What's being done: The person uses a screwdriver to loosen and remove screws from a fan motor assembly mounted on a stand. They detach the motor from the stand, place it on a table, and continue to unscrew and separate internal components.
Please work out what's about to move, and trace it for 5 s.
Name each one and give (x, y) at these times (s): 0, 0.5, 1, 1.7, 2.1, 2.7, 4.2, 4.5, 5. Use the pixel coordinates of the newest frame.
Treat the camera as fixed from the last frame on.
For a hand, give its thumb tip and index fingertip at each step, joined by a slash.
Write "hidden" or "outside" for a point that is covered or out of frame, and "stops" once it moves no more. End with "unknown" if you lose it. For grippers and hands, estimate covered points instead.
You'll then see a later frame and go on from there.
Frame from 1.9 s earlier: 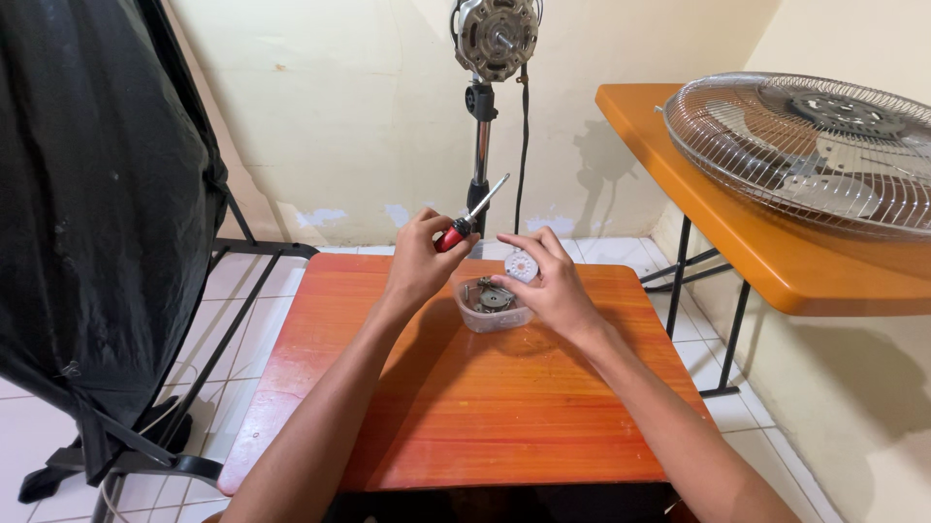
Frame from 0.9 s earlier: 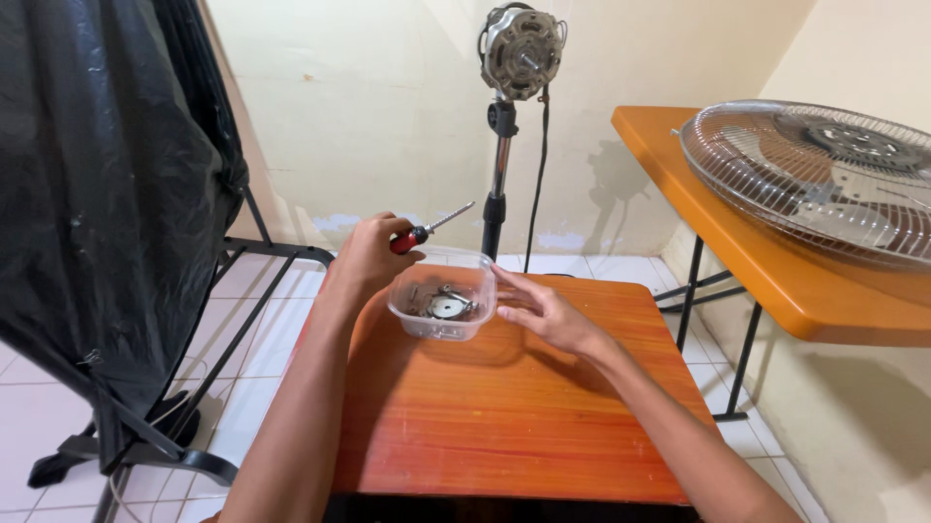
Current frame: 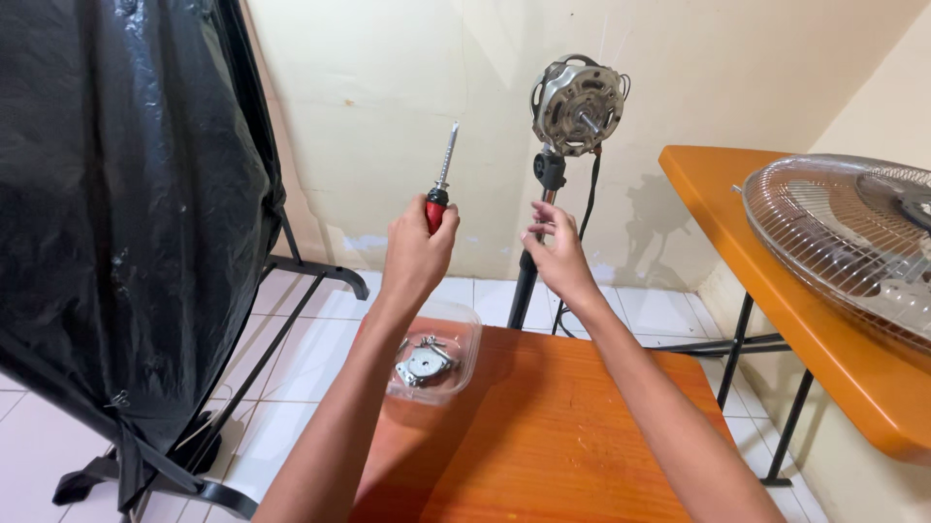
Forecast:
red and black screwdriver handle: (435, 212) (514, 201) (508, 197) (533, 208) (581, 212) (638, 206) (640, 197) stops
metal screwdriver shaft: (448, 154) (521, 149) (502, 149) (500, 152) (529, 180) (582, 188) stops
fan motor on a stand: (577, 106) (583, 118) (577, 108) (575, 90) (578, 85) (576, 91) (571, 81) stops
left hand: (451, 206)/(439, 220) (527, 197)/(519, 202) (524, 191)/(521, 196) (534, 187)/(524, 190) (551, 185)/(552, 199) (551, 172)/(533, 156) (547, 167)/(541, 155) stops
right hand: (522, 234)/(534, 203) (546, 189)/(566, 178) (547, 202)/(558, 175) (564, 192)/(558, 173) (584, 221)/(571, 212) (633, 219)/(632, 201) (636, 208)/(634, 196) stops

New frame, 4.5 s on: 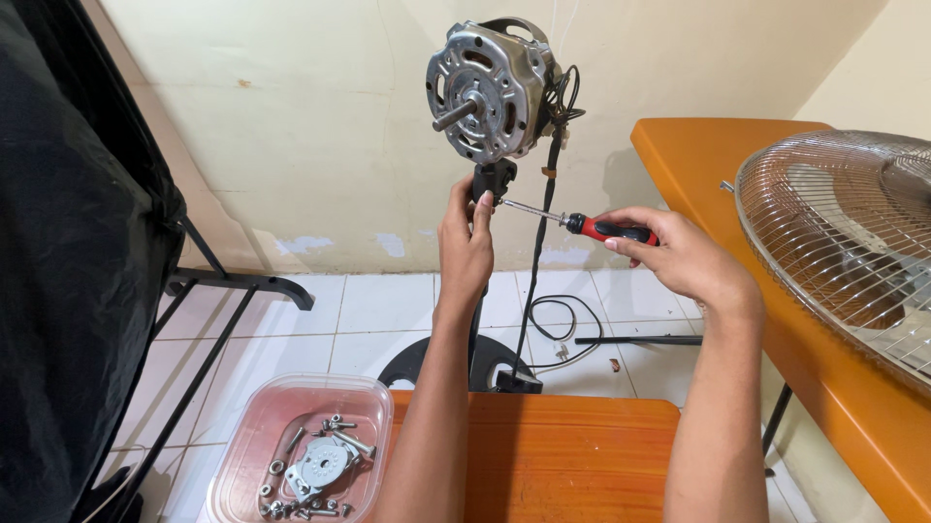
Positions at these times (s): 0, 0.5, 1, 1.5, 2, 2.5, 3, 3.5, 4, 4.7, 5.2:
red and black screwdriver handle: (610, 230) (609, 229) (607, 234) (605, 239) (602, 231) (609, 230) (609, 236) (595, 244) (605, 237) (604, 229) (600, 236)
right hand: (605, 246)/(598, 226) (605, 246)/(601, 229) (603, 249)/(594, 233) (589, 260)/(597, 224) (608, 222)/(606, 241) (606, 237)/(618, 237) (603, 252)/(625, 234) (596, 236)/(612, 254) (605, 248)/(627, 242) (597, 239)/(626, 224) (592, 255)/(617, 228)

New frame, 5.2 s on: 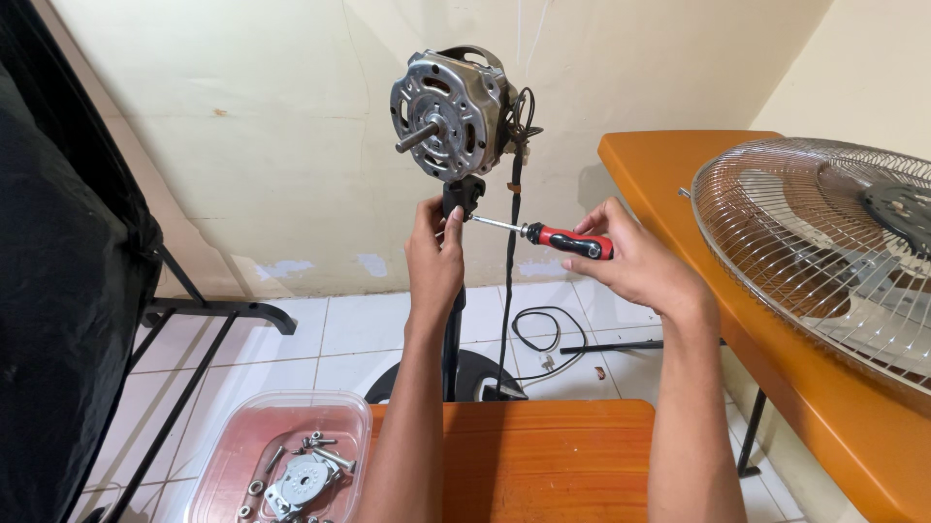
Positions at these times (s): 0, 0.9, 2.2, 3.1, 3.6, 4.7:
right hand: (562, 260)/(584, 233) (571, 242)/(592, 245) (566, 248)/(581, 246) (563, 251)/(573, 261) (558, 244)/(573, 267) (550, 243)/(574, 229)

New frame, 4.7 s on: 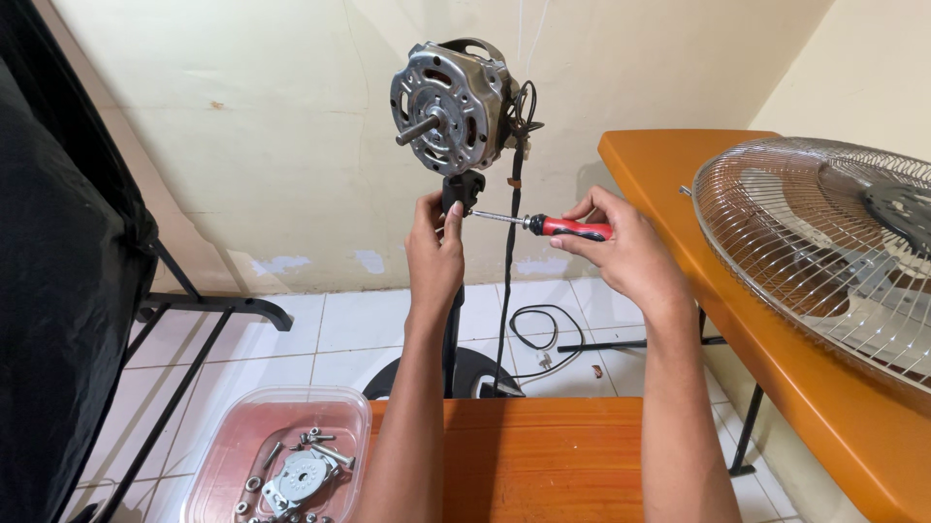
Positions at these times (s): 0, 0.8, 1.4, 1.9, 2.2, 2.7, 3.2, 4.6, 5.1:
right hand: (553, 240)/(577, 227) (552, 244)/(571, 250) (563, 250)/(584, 244) (557, 251)/(582, 231) (561, 225)/(576, 253) (562, 247)/(592, 236) (551, 261)/(585, 237) (559, 246)/(578, 252) (561, 255)/(584, 231)

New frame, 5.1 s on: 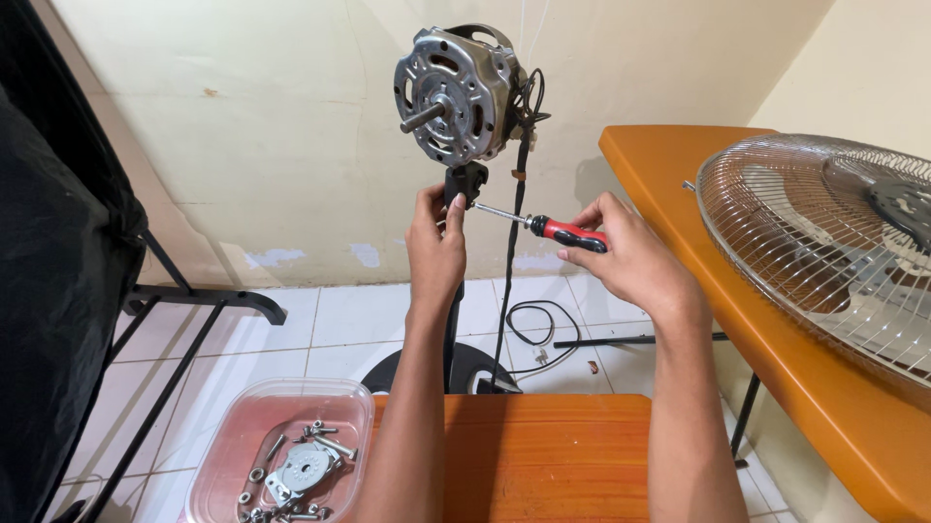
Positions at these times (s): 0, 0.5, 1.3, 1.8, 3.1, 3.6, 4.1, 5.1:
right hand: (562, 251)/(586, 228) (570, 238)/(580, 233) (573, 236)/(581, 240) (575, 242)/(593, 241) (578, 213)/(595, 239) (561, 229)/(588, 210) (562, 235)/(566, 254) (561, 235)/(584, 227)

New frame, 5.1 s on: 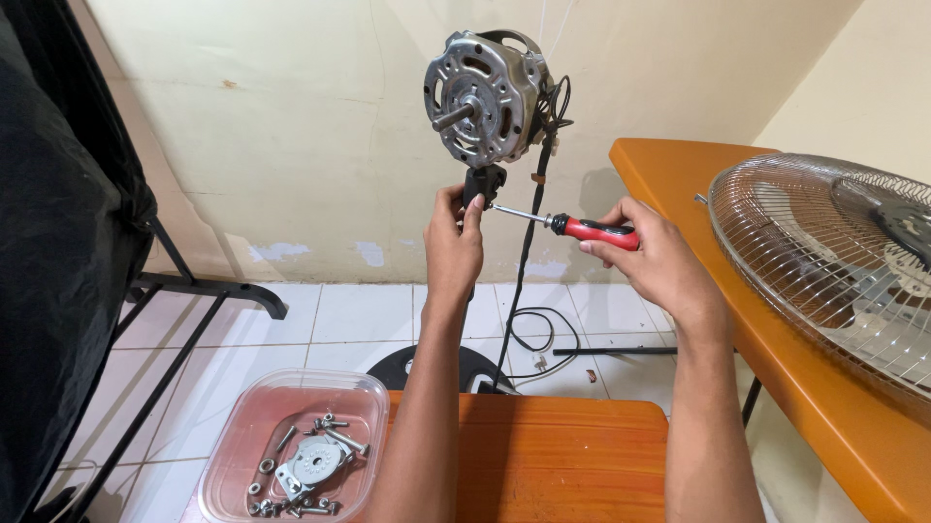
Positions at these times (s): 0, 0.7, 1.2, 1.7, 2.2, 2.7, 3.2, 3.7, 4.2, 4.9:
red and black screwdriver handle: (595, 231) (573, 273) (572, 252) (546, 232) (540, 226) (526, 222) (426, 287) (363, 358) (373, 371) (358, 408)
metal screwdriver shaft: (519, 214) (515, 228) (538, 191) (532, 184) (525, 176) (494, 168) (335, 208) (195, 283) (325, 358) (312, 448)
clear plastic container of hardware: (297, 449) (297, 449) (297, 449) (297, 449) (297, 449) (297, 449) (297, 449) (297, 449) (297, 449) (320, 476)
fan motor on a stand: (486, 97) (488, 104) (492, 104) (496, 111) (488, 107) (502, 110) stops
left hand: (478, 197)/(469, 188) (479, 202)/(470, 194) (483, 218)/(447, 185) (496, 208)/(473, 179) (486, 202)/(469, 198) (486, 255)/(495, 215) (321, 199)/(364, 216) (157, 242)/(212, 253) (330, 328)/(317, 316) (313, 338)/(300, 350)
right hand: (580, 243)/(602, 236) (574, 272)/(564, 283) (584, 250)/(561, 256) (514, 231)/(507, 220) (508, 229)/(502, 222) (532, 231)/(519, 235) (414, 293)/(428, 306) (357, 361)/(353, 358) (356, 390)/(366, 352) (383, 391)/(349, 355)

